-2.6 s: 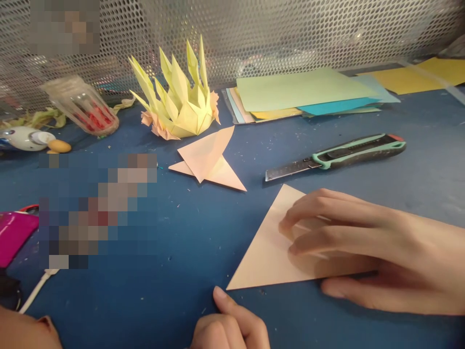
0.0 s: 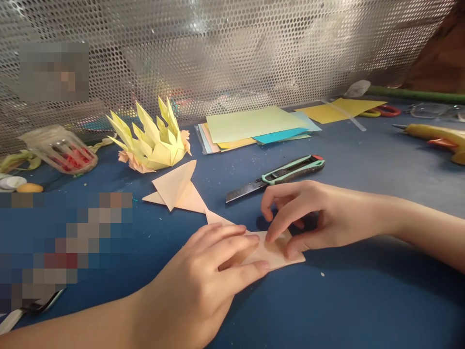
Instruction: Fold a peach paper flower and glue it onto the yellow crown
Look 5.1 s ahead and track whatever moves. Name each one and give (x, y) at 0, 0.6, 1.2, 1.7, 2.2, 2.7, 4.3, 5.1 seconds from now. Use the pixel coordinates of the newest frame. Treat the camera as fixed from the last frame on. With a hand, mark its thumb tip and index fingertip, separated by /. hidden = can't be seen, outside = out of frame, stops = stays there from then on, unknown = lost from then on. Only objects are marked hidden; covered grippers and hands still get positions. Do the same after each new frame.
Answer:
peach paper sheet: (256, 247) (254, 252) (255, 249) (255, 250) (250, 256) (241, 252) (238, 249) (237, 251)
left hand: (237, 269)/(271, 269) (239, 256)/(269, 260) (233, 261)/(283, 265) (227, 259)/(264, 270) (243, 265)/(259, 242) (248, 262)/(244, 229) (245, 268)/(243, 206) (235, 253)/(242, 202)
right hand: (285, 256)/(271, 249) (287, 268)/(266, 261) (283, 244)/(268, 264) (281, 237)/(274, 268) (279, 244)/(257, 277) (287, 249)/(249, 283) (274, 257)/(230, 279) (273, 281)/(230, 287)

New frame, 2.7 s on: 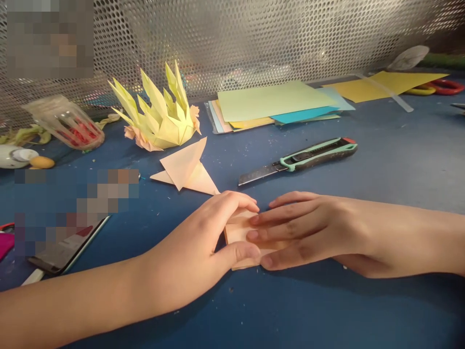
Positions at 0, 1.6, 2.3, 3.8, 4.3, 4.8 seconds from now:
peach paper sheet: (254, 238) (252, 235) (251, 236) (247, 239) (255, 243) (266, 236)
left hand: (262, 248)/(258, 214) (259, 254)/(259, 190) (248, 238)/(258, 185) (238, 256)/(272, 207) (230, 261)/(284, 228) (221, 261)/(291, 262)
right hand: (308, 239)/(261, 269) (293, 246)/(243, 264) (291, 271)/(242, 271) (273, 290)/(231, 267) (303, 269)/(325, 287) unknown

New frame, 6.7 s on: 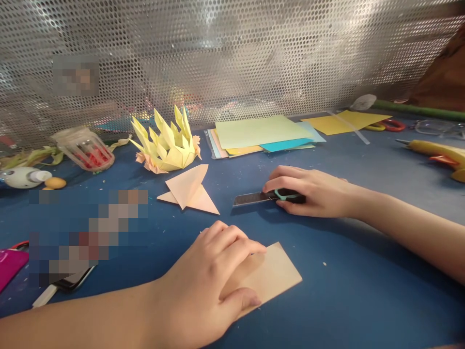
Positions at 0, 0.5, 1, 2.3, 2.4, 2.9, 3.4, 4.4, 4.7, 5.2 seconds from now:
peach paper sheet: (258, 279) (258, 279) (258, 278) (256, 276) (257, 276) (253, 270) (227, 228) (231, 251) (231, 252) (231, 256)
green and black utility knife: (289, 195) (289, 196) (289, 196) (290, 196) (290, 195) (297, 200) (297, 200) (288, 216) (280, 211) (284, 221)
left hand: (254, 293)/(264, 264) (254, 290)/(265, 267) (254, 291)/(265, 267) (265, 299)/(261, 247) (263, 299)/(260, 249) (242, 275)/(247, 271) (230, 233)/(236, 231) (239, 246)/(245, 222) (239, 241)/(236, 210) (232, 235)/(237, 213)
right hand: (280, 199)/(263, 193) (279, 199)/(259, 195) (279, 199)/(255, 193) (278, 201)/(252, 186) (279, 200)/(254, 179) (294, 207)/(262, 197) (299, 207)/(276, 202) (292, 232)/(268, 213) (285, 221)/(265, 210) (288, 230)/(265, 221)

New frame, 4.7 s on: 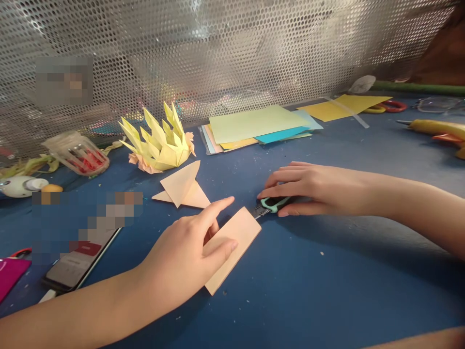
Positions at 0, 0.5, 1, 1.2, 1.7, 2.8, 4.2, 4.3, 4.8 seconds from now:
green and black utility knife: (275, 203) (280, 213) (283, 223) (284, 225) (284, 225) (281, 234) (278, 232) (278, 232) (274, 221)
left hand: (233, 235)/(231, 205) (226, 231)/(232, 208) (239, 243)/(260, 227) (262, 276)/(262, 222) (272, 323)/(260, 221) (271, 313)/(260, 217) (240, 234)/(241, 204) (236, 233)/(237, 202) (239, 244)/(253, 212)
right hand: (280, 213)/(260, 203) (283, 221)/(261, 213) (290, 238)/(266, 228) (292, 241)/(267, 229) (297, 245)/(269, 232) (285, 248)/(262, 237) unknown

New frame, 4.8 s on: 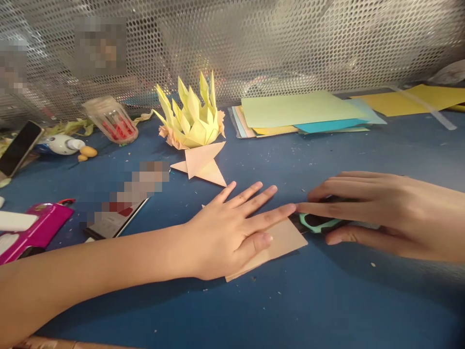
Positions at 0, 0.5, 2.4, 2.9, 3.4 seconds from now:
green and black utility knife: (323, 220) (320, 231) (313, 246) (336, 231) (464, 102)
left hand: (276, 236)/(292, 205) (270, 227)/(271, 197) unknown
right hand: (332, 229)/(294, 212) (329, 238)/(293, 222) (323, 257)/(282, 236) (334, 229)/(313, 226) outside/(439, 79)

